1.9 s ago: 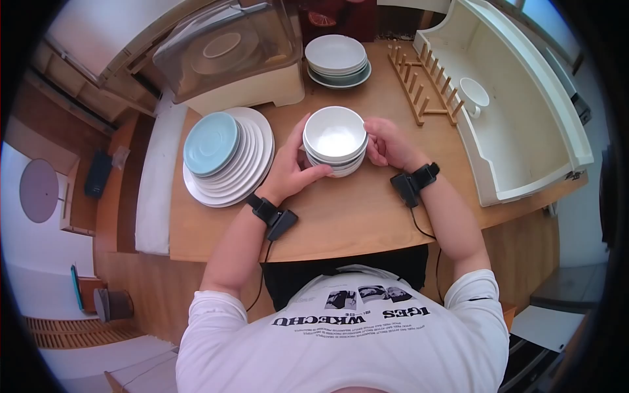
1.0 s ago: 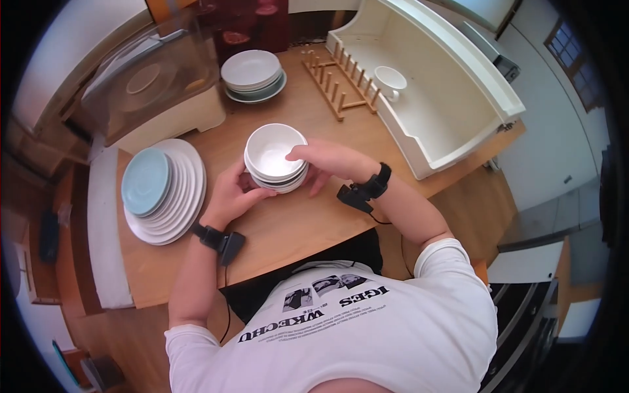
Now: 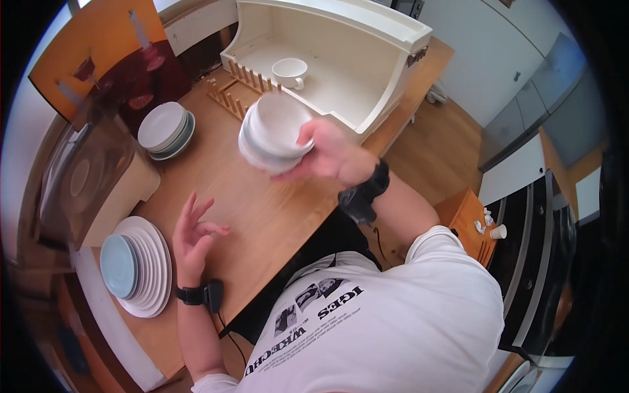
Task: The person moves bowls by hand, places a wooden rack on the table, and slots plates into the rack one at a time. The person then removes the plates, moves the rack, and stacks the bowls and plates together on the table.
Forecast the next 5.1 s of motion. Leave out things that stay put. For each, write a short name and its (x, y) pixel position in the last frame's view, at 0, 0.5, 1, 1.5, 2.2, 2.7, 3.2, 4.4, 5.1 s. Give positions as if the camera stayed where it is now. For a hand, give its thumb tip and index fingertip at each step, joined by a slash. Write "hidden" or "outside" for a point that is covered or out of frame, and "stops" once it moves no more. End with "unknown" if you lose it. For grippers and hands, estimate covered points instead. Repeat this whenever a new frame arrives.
stack of white bowls: (276, 133) (335, 75) (327, 78) (333, 80) (333, 81) (339, 81) stops
wooden plate rack: (239, 93) (239, 93) (239, 93) (239, 93) (239, 93) (242, 101) (218, 132) (179, 199) (205, 181)
left hand: (210, 235)/(194, 193) (210, 233)/(206, 198) (214, 232)/(212, 200) (215, 234)/(215, 204) (217, 234)/(219, 206) (206, 224)/(200, 199) (199, 219)/(169, 195) (177, 221)/(167, 213) (137, 280)/(130, 273)
right hand: (297, 137)/(269, 128) (344, 77)/(341, 73) (339, 78)/(342, 79) (326, 82)/(353, 59) (329, 82)/(331, 68) (236, 142)/(236, 128) (216, 134)/(217, 120) (207, 144)/(200, 134) (235, 113)/(231, 124)

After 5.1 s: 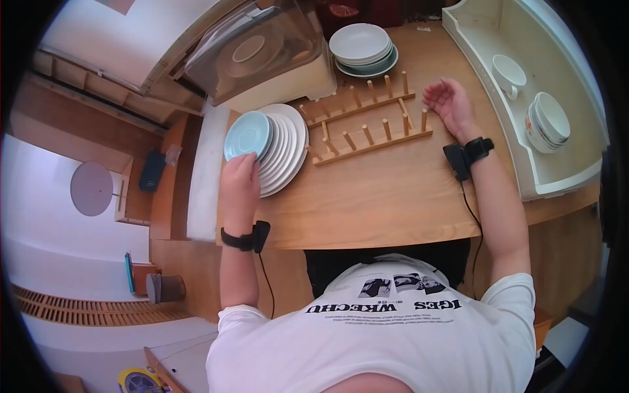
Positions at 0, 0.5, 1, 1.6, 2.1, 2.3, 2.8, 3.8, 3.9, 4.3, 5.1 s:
small teal plate: (247, 137) (247, 140) (244, 111) (399, 92) (410, 97) (411, 90) (411, 108) stops
small white plate: hidden hidden (265, 145) (265, 145) (265, 145) (265, 145) (255, 140) (284, 118) (318, 112) (388, 102) (392, 111)
left hand: (256, 164)/(254, 155) (253, 164)/(251, 155) (228, 107)/(224, 109) (385, 55)/(384, 68) (414, 86)/(402, 90) (424, 94)/(410, 96) (262, 158)/(257, 153) (253, 94)/(256, 101) (279, 79)/(285, 85) (376, 74)/(370, 85) (289, 148)/(282, 144)
right hand: (442, 78)/(433, 85) (438, 78)/(431, 87) (438, 77)/(431, 89) (436, 70)/(412, 77) (438, 70)/(414, 81) (433, 75)/(410, 85) (417, 94)/(408, 89) stops

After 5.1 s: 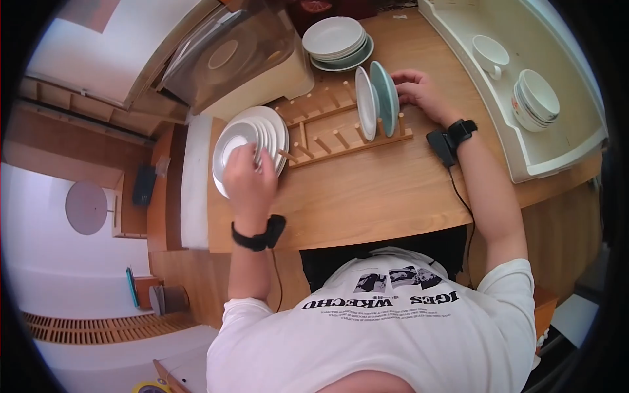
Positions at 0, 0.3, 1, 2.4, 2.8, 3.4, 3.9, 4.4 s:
plate with gray striped rim: (236, 148) (233, 151) (249, 126) (350, 104) stops
white shallow dish: hidden hidden hidden (237, 145) (237, 152) (267, 120) (321, 102) (326, 108)
left hand: (266, 151)/(259, 147) (241, 178)/(239, 171) (212, 115)/(220, 117) (242, 169)/(237, 160) (243, 181)/(245, 173) (233, 103)/(236, 105) (323, 96)/(318, 103) (270, 146)/(265, 148)

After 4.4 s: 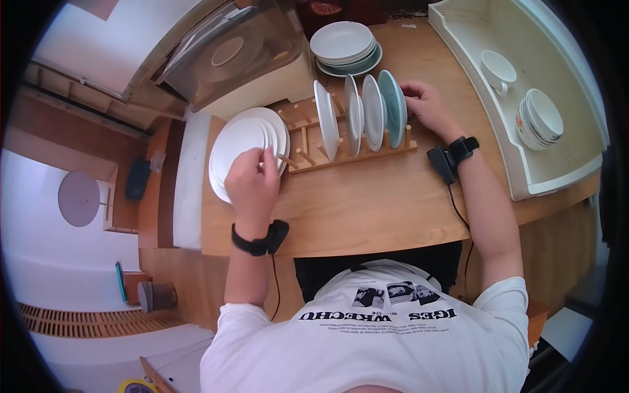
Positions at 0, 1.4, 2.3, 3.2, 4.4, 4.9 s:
medium white plate: (239, 150) (237, 138) (311, 110) (313, 118) stops
large white plate: hidden hidden (231, 161) (227, 158) (255, 116) (273, 112)
left hand: (269, 152)/(263, 153) (199, 121)/(187, 109) (308, 112)/(303, 99) (235, 185)/(233, 185) (241, 101)/(249, 110) (282, 116)/(280, 108)

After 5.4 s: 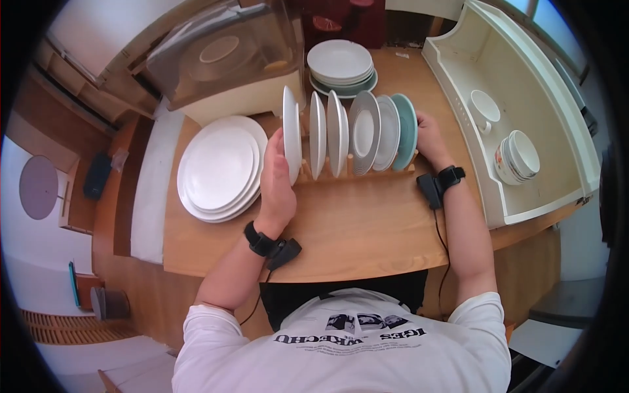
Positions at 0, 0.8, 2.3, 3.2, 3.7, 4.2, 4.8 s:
left hand: (275, 151)/(284, 129) (274, 156)/(284, 124) (286, 159)/(278, 123) unknown

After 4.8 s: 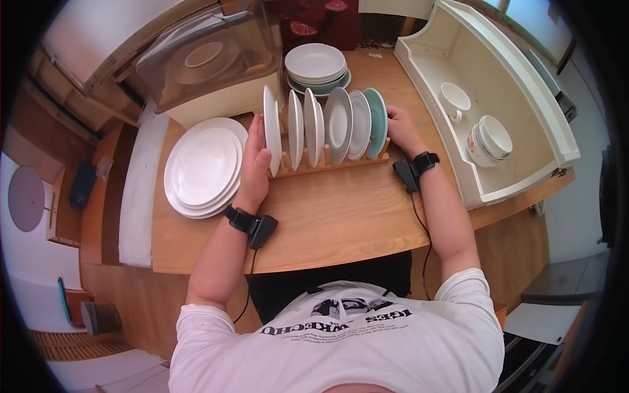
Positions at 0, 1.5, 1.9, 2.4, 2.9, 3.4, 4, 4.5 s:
large white plate: (272, 131) (272, 129) (272, 126) (280, 127) (206, 134) (198, 166) (204, 165) (213, 166)
left hand: (263, 148)/(264, 113) (266, 146)/(258, 119) (272, 148)/(259, 129) (282, 142)/(270, 156) (180, 146)/(179, 142) (200, 189)/(196, 188) (211, 196)/(206, 188) (275, 169)/(261, 151)

